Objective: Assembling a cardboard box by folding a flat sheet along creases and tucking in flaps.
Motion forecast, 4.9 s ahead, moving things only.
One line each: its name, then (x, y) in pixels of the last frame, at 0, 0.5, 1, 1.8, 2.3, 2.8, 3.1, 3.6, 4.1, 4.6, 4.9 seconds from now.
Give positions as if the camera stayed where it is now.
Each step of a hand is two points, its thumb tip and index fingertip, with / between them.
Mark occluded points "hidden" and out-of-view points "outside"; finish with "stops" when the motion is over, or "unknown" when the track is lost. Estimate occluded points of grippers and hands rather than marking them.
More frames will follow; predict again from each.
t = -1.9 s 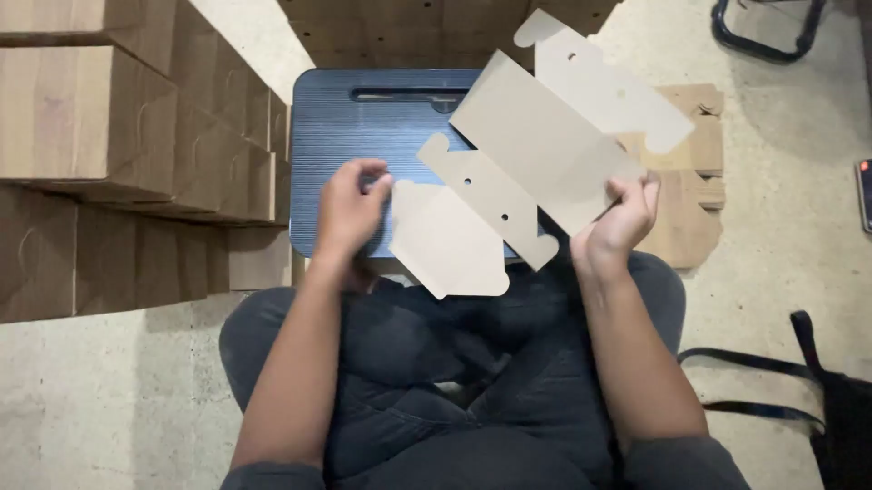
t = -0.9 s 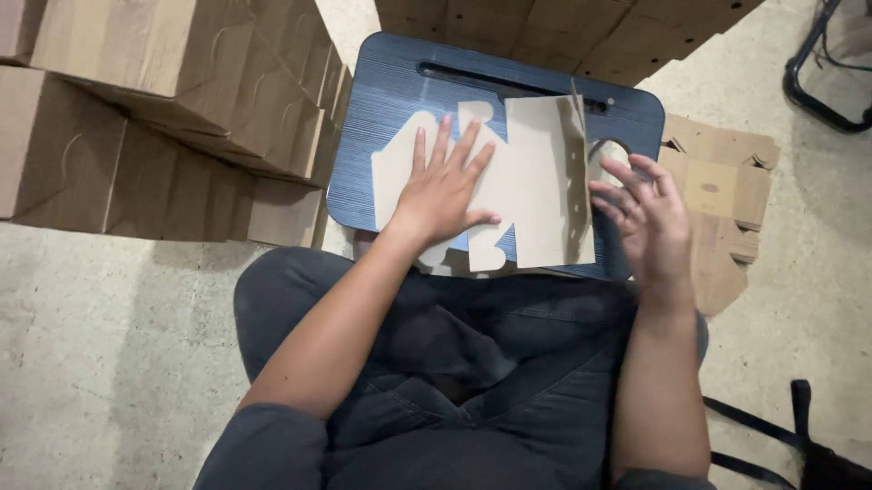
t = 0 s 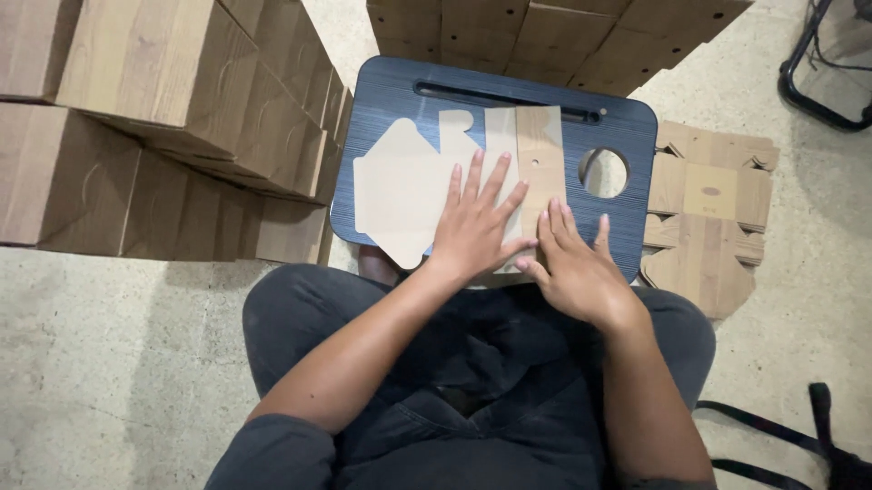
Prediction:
die-cut cardboard box blank: (480, 191) (481, 192) (481, 191) (481, 192) (480, 191) (495, 188) (537, 183) (506, 189) (489, 190) stops
left hand: (538, 243)/(526, 183) (530, 244)/(528, 183) (530, 233)/(528, 186) (526, 232)/(528, 185) (529, 228)/(527, 185) (506, 222)/(503, 174) (475, 222)/(466, 168) (422, 133)/(436, 125) (510, 230)/(478, 170) (514, 224)/(479, 165) (512, 222)/(477, 164)
right hand: (515, 263)/(542, 216) (509, 214)/(542, 170) (511, 210)/(541, 167) (511, 196)/(550, 159) (510, 253)/(560, 196) (624, 212)/(617, 201) (674, 200)/(665, 186) (586, 232)/(536, 194) (496, 252)/(518, 196) (498, 232)/(526, 181) (499, 238)/(526, 190)

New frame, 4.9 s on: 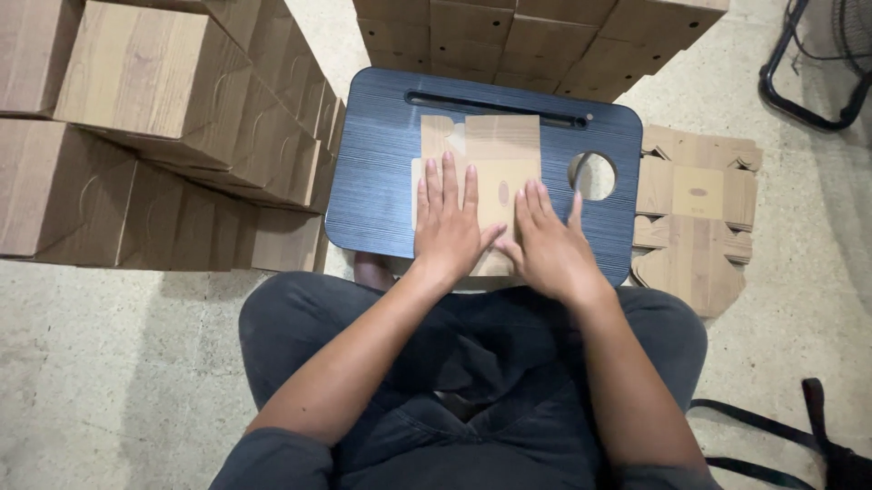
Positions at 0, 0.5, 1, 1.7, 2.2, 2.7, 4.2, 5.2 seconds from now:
die-cut cardboard box blank: (481, 195) (482, 195) (482, 197) (483, 196) (483, 196) (484, 199) (500, 197) (481, 195)
left hand: (505, 225)/(470, 170) (507, 225)/(472, 171) (506, 227)/(472, 171) (507, 227)/(473, 170) (507, 226)/(475, 172) (505, 229)/(473, 174) (540, 271)/(545, 215) (523, 259)/(527, 215)
right hand: (493, 241)/(518, 194) (493, 222)/(521, 179) (503, 255)/(526, 213) (504, 235)/(529, 196) (506, 202)/(530, 165) (513, 285)/(528, 253) (576, 212)/(581, 217) (539, 242)/(548, 225)

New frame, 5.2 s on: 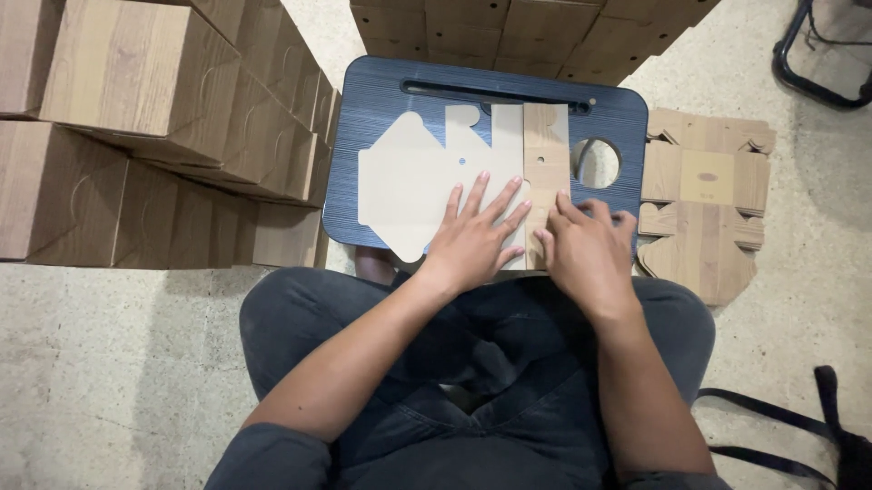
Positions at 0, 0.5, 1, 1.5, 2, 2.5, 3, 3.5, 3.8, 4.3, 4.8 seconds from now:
die-cut cardboard box blank: (481, 186) (482, 186) (479, 185) (505, 186) (506, 183) (507, 184) (506, 184) (505, 185) (508, 184) (493, 178) (477, 173)
left hand: (524, 251)/(528, 206) (447, 175)/(431, 154) (389, 141)/(348, 139) (511, 228)/(496, 176) (530, 239)/(494, 182) (531, 236)/(490, 163) (529, 214)/(484, 145) (518, 260)/(490, 194) (515, 245)/(488, 171) (425, 190)/(418, 124) (418, 185)/(384, 148)
right hand: (540, 233)/(550, 215) (518, 218)/(534, 175) (519, 219)/(534, 175) (535, 217)/(534, 172) (517, 236)/(517, 177) (501, 232)/(517, 179) (503, 233)/(515, 180) (505, 234)/(516, 178) (514, 217)/(542, 163) (515, 205)/(532, 172) (511, 212)/(531, 174)

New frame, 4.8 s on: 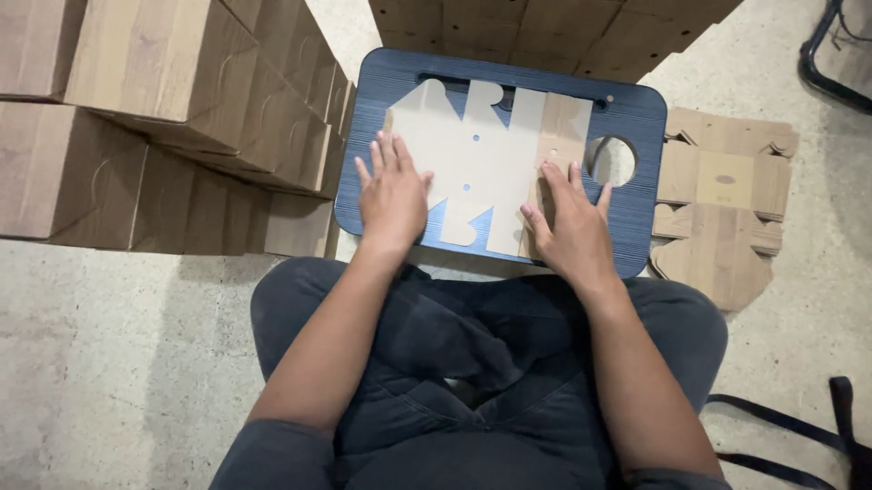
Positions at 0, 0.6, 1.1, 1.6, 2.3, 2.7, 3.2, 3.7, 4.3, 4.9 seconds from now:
die-cut cardboard box blank: (488, 167) (488, 169) (491, 168) (484, 169) (477, 167) (456, 162) (458, 165) (457, 175) (463, 166) (461, 168)
left hand: (429, 178)/(396, 141) (454, 160)/(400, 136) (459, 177)/(417, 133) (534, 228)/(532, 199) (541, 258)/(535, 204) (536, 250)/(538, 193) (520, 280)/(535, 200) (502, 270)/(529, 213) (534, 269)/(540, 199) (533, 280)/(540, 210)
right hand: (521, 208)/(542, 169) (521, 212)/(539, 170) (514, 218)/(555, 158) (531, 221)/(567, 154) (583, 217)/(602, 155) (584, 232)/(564, 194) (561, 288)/(553, 213) (562, 280)/(553, 228) (552, 205)/(588, 150) (581, 208)/(612, 152)

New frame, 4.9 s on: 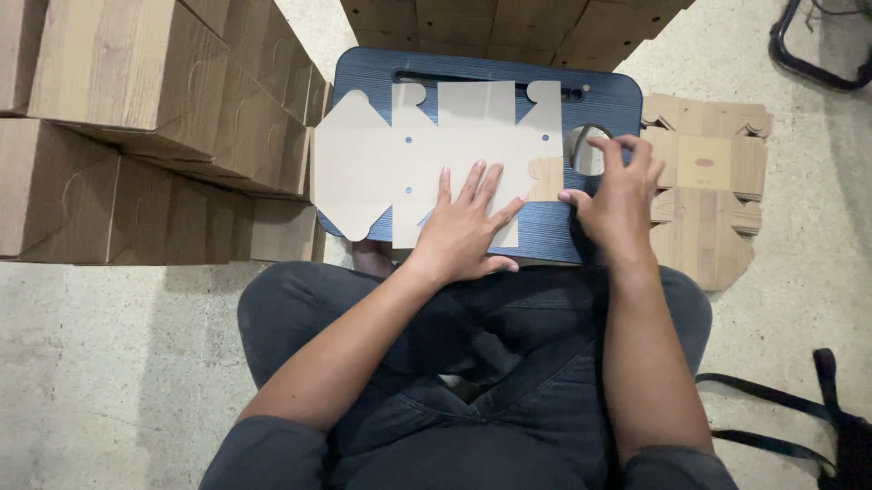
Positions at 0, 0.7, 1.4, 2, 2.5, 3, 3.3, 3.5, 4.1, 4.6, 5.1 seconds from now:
die-cut cardboard box blank: (443, 163) (460, 178) (460, 170) (461, 171) (503, 160) stops
left hand: (520, 271)/(523, 202) (484, 242)/(509, 200) (474, 214)/(442, 146) (474, 214)/(445, 145) (461, 261)/(481, 183) (465, 209)/(472, 177) (469, 203)/(442, 143) (466, 200)/(436, 140) (452, 205)/(433, 147) (434, 255)/(448, 180) (426, 209)/(412, 151)
right hand: (563, 198)/(591, 141) (560, 227)/(552, 213) (524, 219)/(548, 195) (526, 213)/(546, 191) (563, 204)/(563, 192) (522, 218)/(524, 189) (478, 206)/(511, 177) (490, 205)/(513, 172) (491, 204)/(512, 174) (507, 205)/(523, 183) (518, 214)/(514, 185)

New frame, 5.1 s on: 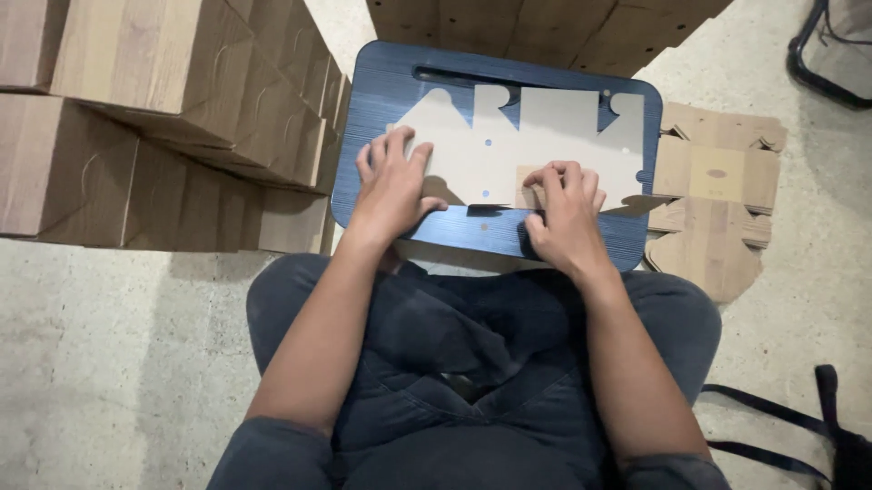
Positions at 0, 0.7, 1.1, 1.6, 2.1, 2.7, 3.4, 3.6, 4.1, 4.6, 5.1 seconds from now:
die-cut cardboard box blank: (518, 161) (515, 159) (517, 159) (517, 160) (495, 175) (467, 165) (458, 155) (462, 153) (458, 156) (459, 156) (467, 170)
left hand: (440, 209)/(428, 150) (440, 200)/(422, 144) (439, 200)/(422, 143) (438, 208)/(421, 153) (454, 180)/(451, 172) (475, 205)/(475, 171) (504, 215)/(493, 167) (515, 228)/(511, 180) (516, 236)/(514, 194) (510, 249)/(516, 193) (491, 256)/(511, 201)
right hand: (532, 218)/(530, 188) (496, 210)/(526, 184) (497, 205)/(527, 182) (509, 211)/(531, 164) (564, 195)/(557, 200) (591, 169)/(582, 154) (537, 238)/(539, 195) (542, 189)/(549, 173) (545, 197)/(572, 153) (545, 196)/(579, 146) (548, 204)/(534, 205)

